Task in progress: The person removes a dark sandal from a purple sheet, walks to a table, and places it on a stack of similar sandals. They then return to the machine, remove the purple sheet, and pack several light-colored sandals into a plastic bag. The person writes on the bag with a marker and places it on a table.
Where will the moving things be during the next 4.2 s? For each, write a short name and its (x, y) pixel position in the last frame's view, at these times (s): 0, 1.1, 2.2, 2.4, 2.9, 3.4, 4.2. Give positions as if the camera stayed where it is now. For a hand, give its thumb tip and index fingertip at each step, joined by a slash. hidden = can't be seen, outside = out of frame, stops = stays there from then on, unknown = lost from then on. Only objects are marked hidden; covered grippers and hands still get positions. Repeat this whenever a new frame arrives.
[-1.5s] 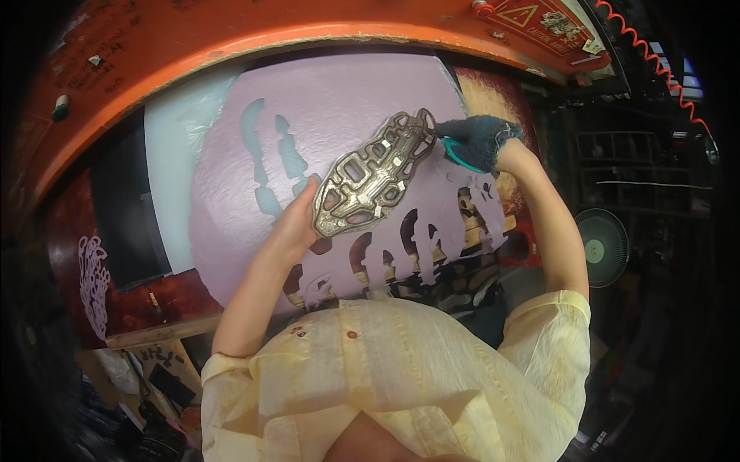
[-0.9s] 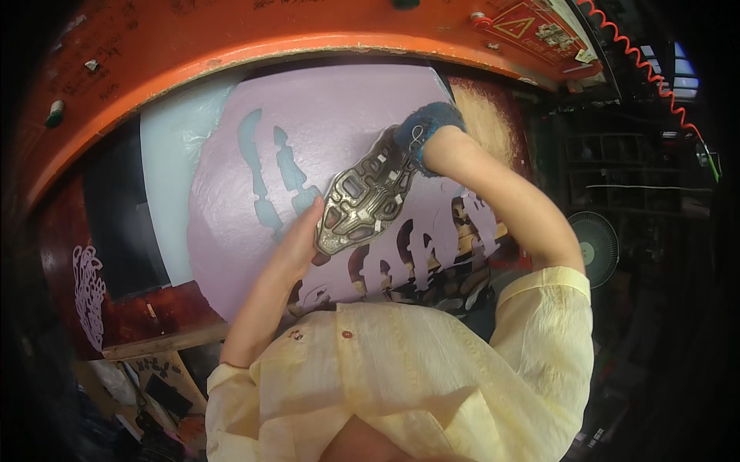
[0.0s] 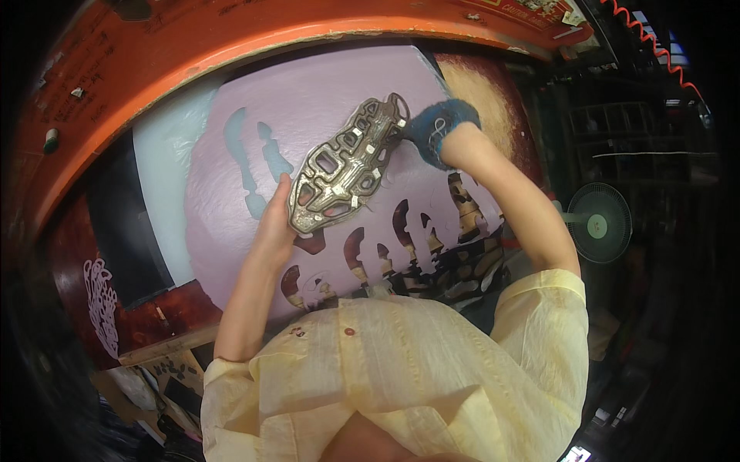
sole-shaped perforated cutting die: (348, 165) (338, 177) (329, 180) (327, 181) (329, 181) (332, 182) (333, 172)
teal-handled scissors: (404, 134) (423, 121) (410, 130) (387, 129) (424, 145) (420, 125) (420, 149)
left hand: (284, 175)/(316, 179) (261, 191)/(305, 190) (269, 209)/(296, 201) (265, 206)/(293, 202) (267, 204)/(295, 200) (269, 205)/(300, 202) (270, 175)/(278, 198)
right hand: (432, 141)/(429, 138) (445, 116)/(433, 115) (391, 131)/(387, 132) (395, 129)/(395, 115) (432, 144)/(425, 133) (431, 128)/(420, 118) (413, 156)/(410, 140)

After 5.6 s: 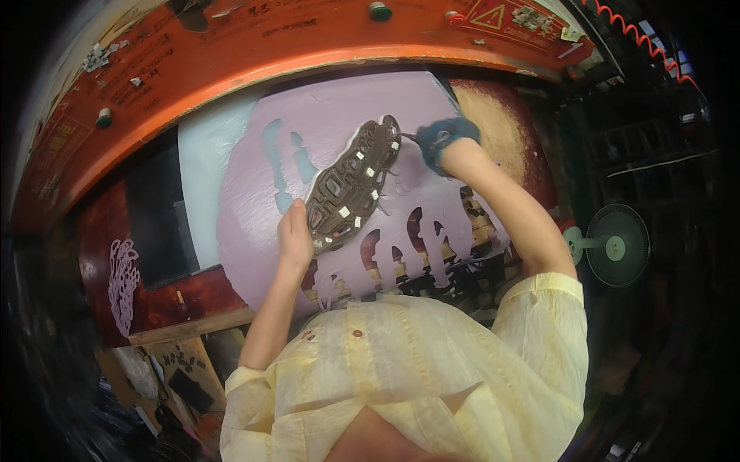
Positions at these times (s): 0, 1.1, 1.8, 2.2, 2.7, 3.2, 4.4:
sole-shaped perforated cutting die: (353, 185) (342, 190) (345, 198) (339, 201) (356, 206) (405, 257) outside
teal-handled scissors: (416, 140) (409, 193) (384, 191) (505, 150) (512, 192) stops
left hand: (293, 196)/(317, 206) (286, 197)/(308, 203) (294, 204)/(323, 211) (283, 215)/(312, 209) (310, 231)/(331, 231) (347, 255)/(379, 265) outside
right hand: (432, 151)/(429, 144) (420, 191)/(408, 180) (397, 193)/(396, 188) (500, 160)/(508, 139) (456, 169)/(411, 173) (463, 235)/(422, 213) outside

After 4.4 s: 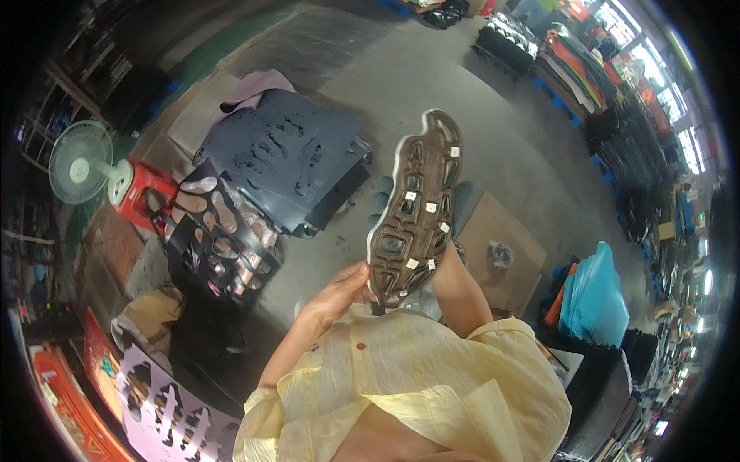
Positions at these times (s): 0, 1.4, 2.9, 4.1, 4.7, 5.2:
sole-shaped perforated cutting die: (414, 208) (488, 27) (509, 4) outside outside outside
left hand: (364, 265)/(381, 269) (471, 24)/(479, 33) outside (425, 76)/(425, 76) (477, 81)/(476, 82) (469, 69)/(467, 73)
right hand: (458, 185)/(403, 175) (509, 24)/(485, 15) outside outside outside outside

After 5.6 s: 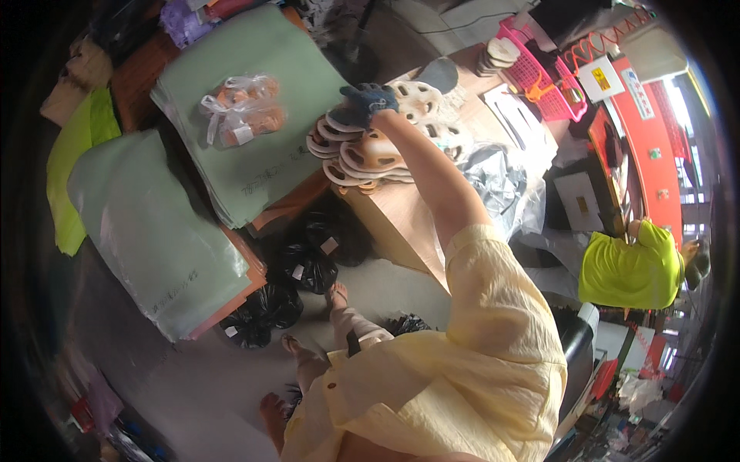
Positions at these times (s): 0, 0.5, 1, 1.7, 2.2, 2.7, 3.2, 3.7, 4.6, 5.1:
left hand: (268, 393)/(269, 390) (264, 377)/(265, 376) (268, 394)/(268, 392) (274, 401)/(271, 399) (261, 394)/(263, 392) (282, 424)/(287, 425) outside outside unknown
right hand: (338, 111)/(346, 90) (401, 133)/(408, 110) (411, 150)/(418, 133) (424, 137)/(427, 121) (426, 136)/(430, 124) (419, 116)/(423, 113) (226, 312)/(227, 305) (90, 367)/(95, 365) (94, 446)/(94, 442) unknown

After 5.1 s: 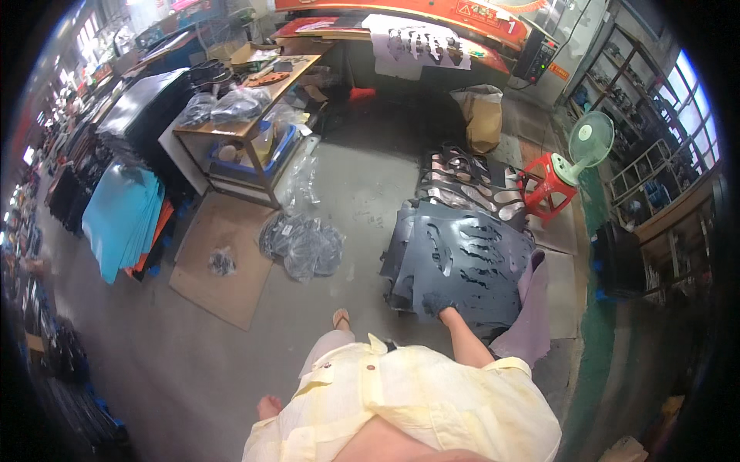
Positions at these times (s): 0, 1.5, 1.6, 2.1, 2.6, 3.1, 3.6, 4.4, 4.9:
teal-handled scissors: hidden (467, 42) (467, 42) (482, 66) (465, 18) hidden hidden outside outside
large purple sheet with cutouts: (416, 43) (416, 43) (416, 43) (415, 48) (409, 42) (407, 38) (413, 40) (444, 22) (446, 20)
left hand: (266, 389)/(270, 391) (359, 39)/(359, 41) (360, 39)/(359, 40) (354, 41)/(351, 44) (356, 40)/(354, 45) (356, 36)/(357, 40) (375, 13)/(376, 19) outside outside
right hand: (427, 311)/(427, 310) (450, 38)/(450, 41) (460, 36)/(460, 40) (481, 63)/(488, 69) (464, 23)/(468, 23) (444, 2)/(451, 2) (460, 46)/(467, 53) (489, 83)/(489, 87) (480, 70)/(481, 74)

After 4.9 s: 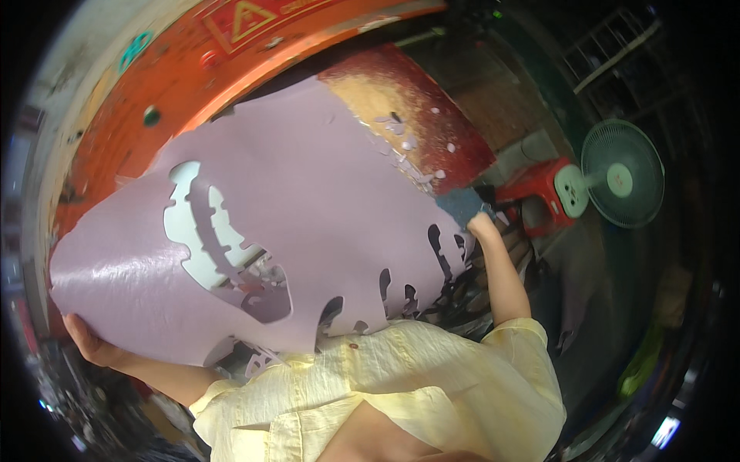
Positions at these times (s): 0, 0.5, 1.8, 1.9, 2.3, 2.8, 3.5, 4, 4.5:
large purple sheet with cutouts: (283, 225) (237, 264) (188, 215) stops
bunch of purple lattice cut pieces: (137, 346) (137, 346) (134, 334) (134, 333) (129, 359) (121, 380) (119, 399) (115, 402) (123, 416)
left hand: (68, 315)/(67, 280) (139, 332)/(144, 318) (148, 362)/(136, 359) (149, 362)/(136, 359) (140, 367)/(132, 365) (123, 393)/(116, 385) (116, 405)/(106, 410) (119, 414)/(105, 412) (118, 421)/(107, 418)
right hand: (440, 204)/(442, 201) (311, 203)/(301, 181) (155, 306)/(142, 301) (147, 322)/(136, 317) (126, 360)/(114, 360) (123, 383)/(118, 374) (125, 398)/(110, 394) (126, 408)/(111, 400) (123, 419)/(113, 411)

